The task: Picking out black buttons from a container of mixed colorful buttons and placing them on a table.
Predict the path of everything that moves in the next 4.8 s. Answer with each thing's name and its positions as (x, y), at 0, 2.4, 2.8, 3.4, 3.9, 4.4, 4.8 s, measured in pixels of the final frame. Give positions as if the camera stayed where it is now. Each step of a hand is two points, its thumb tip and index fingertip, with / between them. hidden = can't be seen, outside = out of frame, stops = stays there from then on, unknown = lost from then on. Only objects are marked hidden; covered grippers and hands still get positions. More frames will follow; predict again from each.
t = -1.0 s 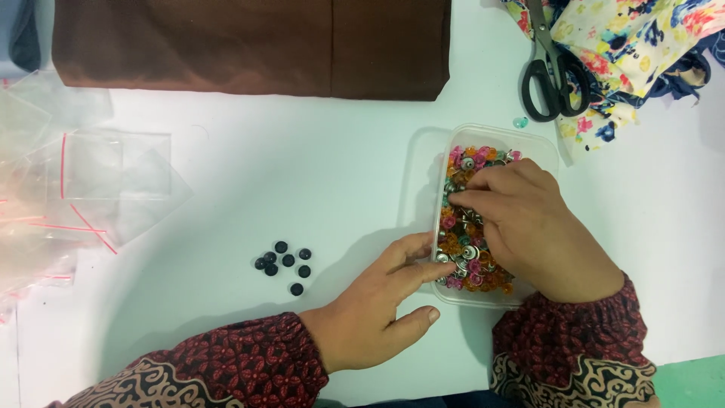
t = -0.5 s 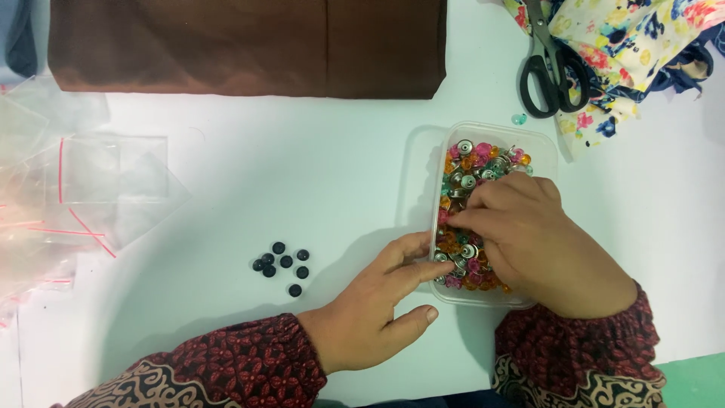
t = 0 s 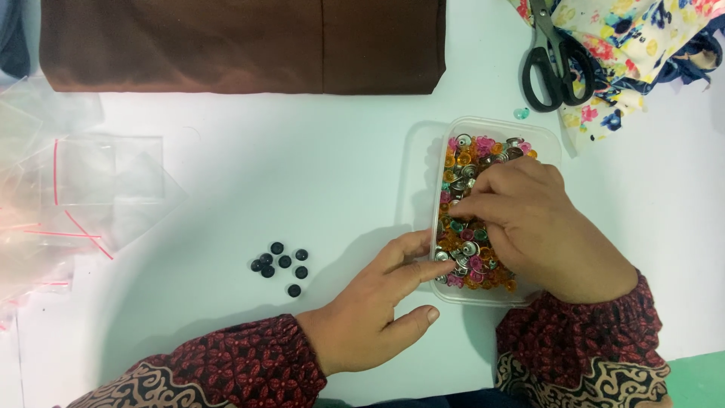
black button: hidden hidden hidden hidden (386, 257) (395, 266) (397, 267)
right hand: (498, 212)/(453, 212) (449, 197)/(442, 189) (454, 203)/(442, 198) (452, 201)/(449, 200) (460, 250)/(440, 228) (463, 189)/(463, 182) (440, 218)/(449, 216)

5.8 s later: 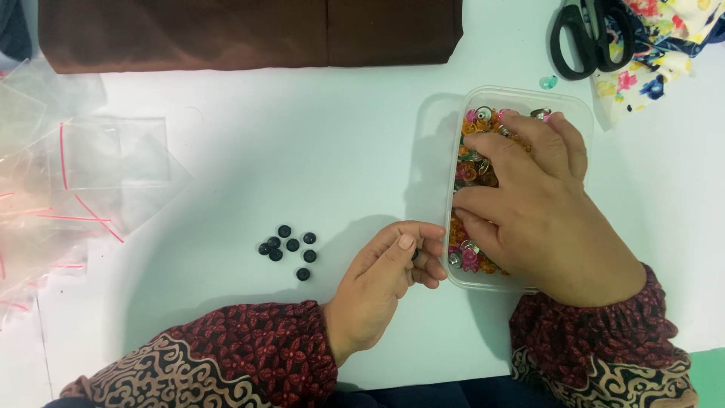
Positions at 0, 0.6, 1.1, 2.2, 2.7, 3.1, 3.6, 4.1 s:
black button: hidden hidden (486, 208) (293, 200) (301, 199) (301, 195) (296, 212) hidden
left hand: (408, 236)/(443, 235) (413, 239)/(445, 236) (426, 284)/(455, 253) (267, 191)/(282, 175) (229, 205)/(258, 187) (220, 239)/(249, 190) (213, 200)/(232, 208) (252, 239)/(252, 219)
right hand: (471, 197)/(479, 217) (464, 196)/(475, 201) (494, 217)/(495, 206) (294, 198)/(285, 195) (320, 198)/(301, 183) (313, 199)/(289, 193) (313, 213)/(287, 210) (296, 249)/(278, 214)

